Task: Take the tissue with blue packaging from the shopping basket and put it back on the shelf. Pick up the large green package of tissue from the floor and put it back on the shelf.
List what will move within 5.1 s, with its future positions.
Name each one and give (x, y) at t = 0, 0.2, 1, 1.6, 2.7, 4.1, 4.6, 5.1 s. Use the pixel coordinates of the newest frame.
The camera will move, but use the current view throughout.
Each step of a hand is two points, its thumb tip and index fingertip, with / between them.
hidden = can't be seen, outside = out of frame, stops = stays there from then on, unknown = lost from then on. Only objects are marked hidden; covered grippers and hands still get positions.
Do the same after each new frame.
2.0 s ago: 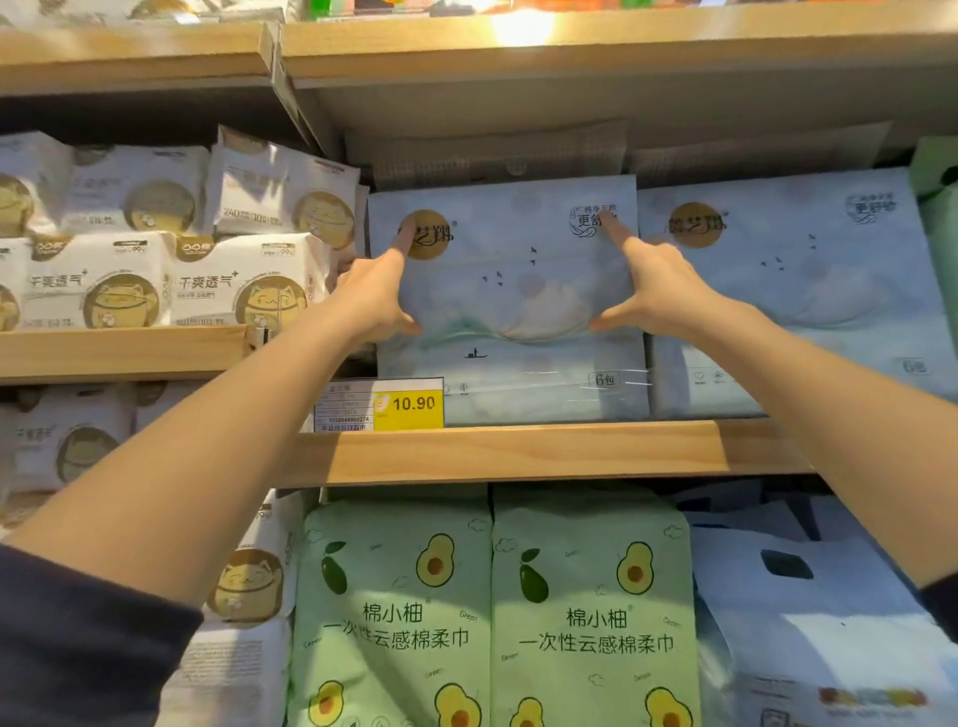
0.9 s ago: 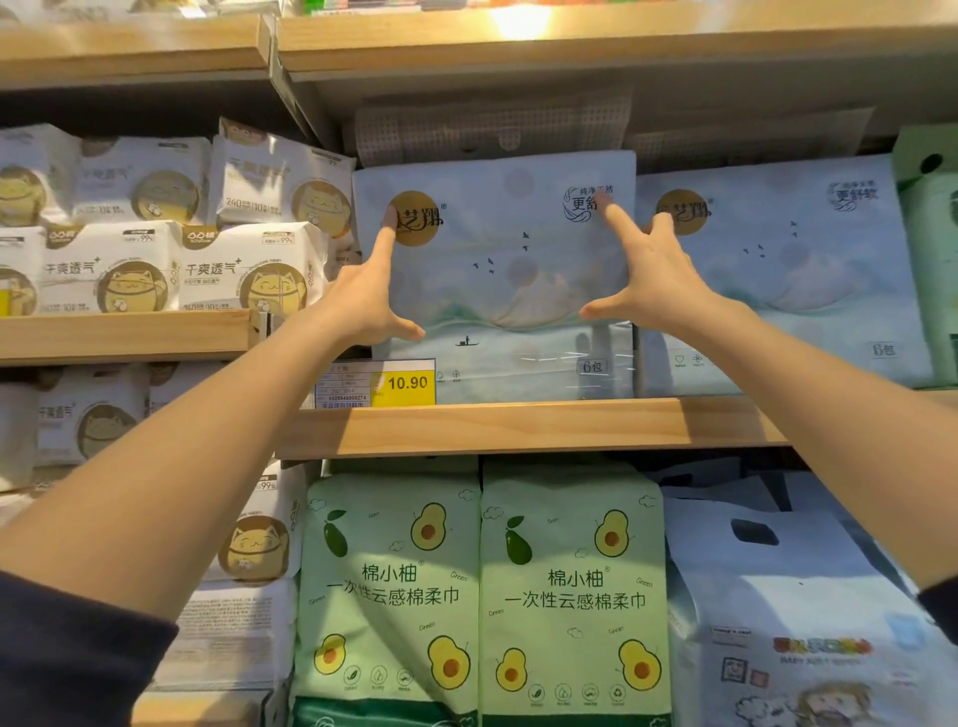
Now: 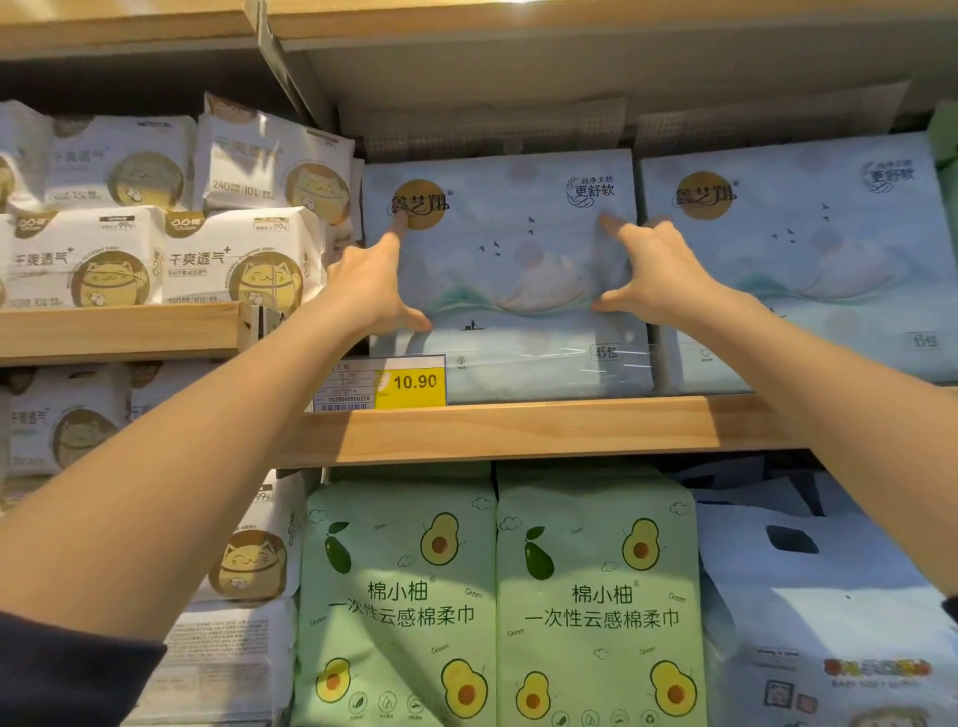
left hand: (438, 320)/(395, 210) (444, 320)/(398, 221) (442, 346)/(390, 201) (433, 329)/(391, 203) (432, 330)/(387, 227) outside/(183, 476) unknown
right hand: (590, 304)/(617, 254) (593, 302)/(618, 239) (593, 331)/(613, 214) (595, 326)/(606, 216) (594, 328)/(610, 231) (889, 691)/(833, 430) unknown

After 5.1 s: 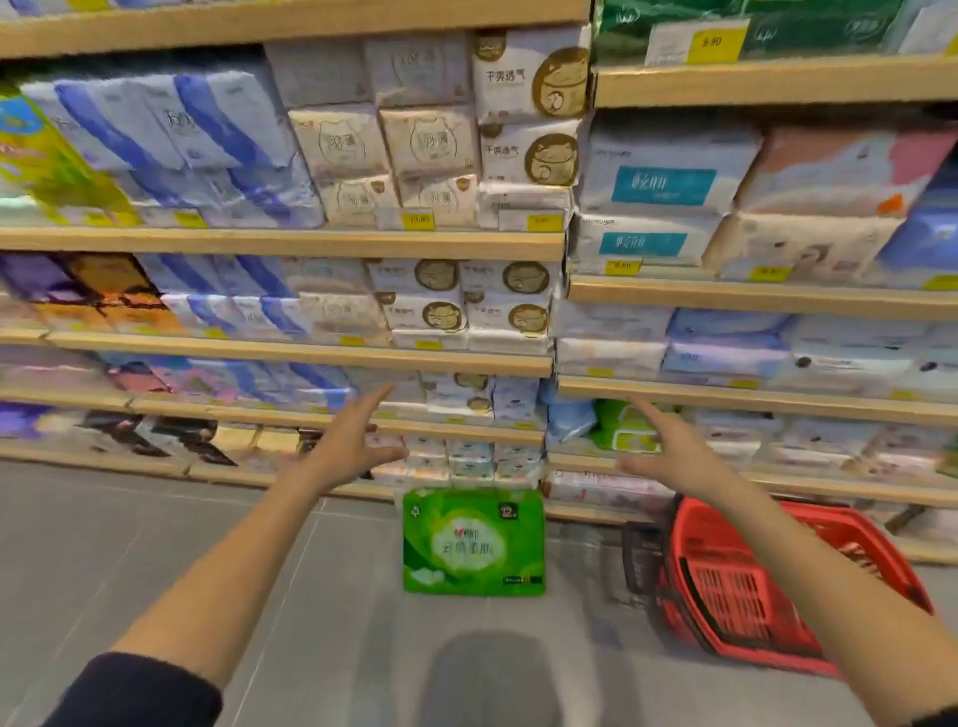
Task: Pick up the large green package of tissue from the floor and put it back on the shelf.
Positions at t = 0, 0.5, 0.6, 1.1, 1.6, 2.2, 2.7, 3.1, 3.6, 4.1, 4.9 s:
large green tissue package: (473, 543) (473, 543) (473, 543) (473, 543) (468, 529) (459, 474) (525, 291) outside hidden hidden hidden
left hand: (408, 449)/(392, 383) (402, 530)/(390, 484) (406, 535)/(395, 493) (429, 567)/(414, 522) (433, 570)/(415, 520) (408, 528)/(389, 463) (449, 341)/(399, 222) (768, 171)/outside unknown
right hand: (616, 466)/(628, 392) (565, 551)/(579, 500) (557, 554)/(570, 507) (523, 570)/(528, 521) (517, 570)/(527, 525) (526, 535)/(545, 477) (670, 410)/(784, 308) unknown

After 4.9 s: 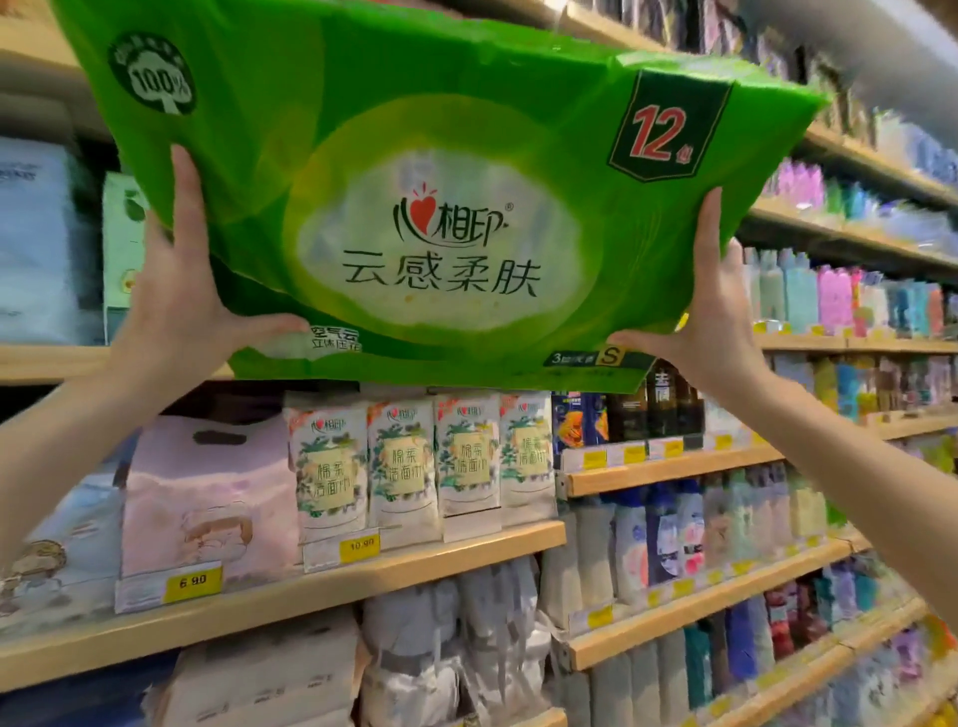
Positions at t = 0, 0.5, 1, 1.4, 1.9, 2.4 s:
large green tissue package: (445, 222) (467, 192) (437, 190) (424, 238) (422, 251) (424, 251)
left hand: (308, 320)/(167, 145) (353, 264)/(273, 111) (343, 253)/(273, 126) (342, 296)/(290, 173) (344, 307)/(296, 185) (349, 250)/(294, 166)
right hand: (611, 336)/(712, 192) (572, 290)/(651, 188) (526, 270)/(582, 180) (508, 303)/(546, 214) (505, 311)/(538, 221) (490, 277)/(517, 181)

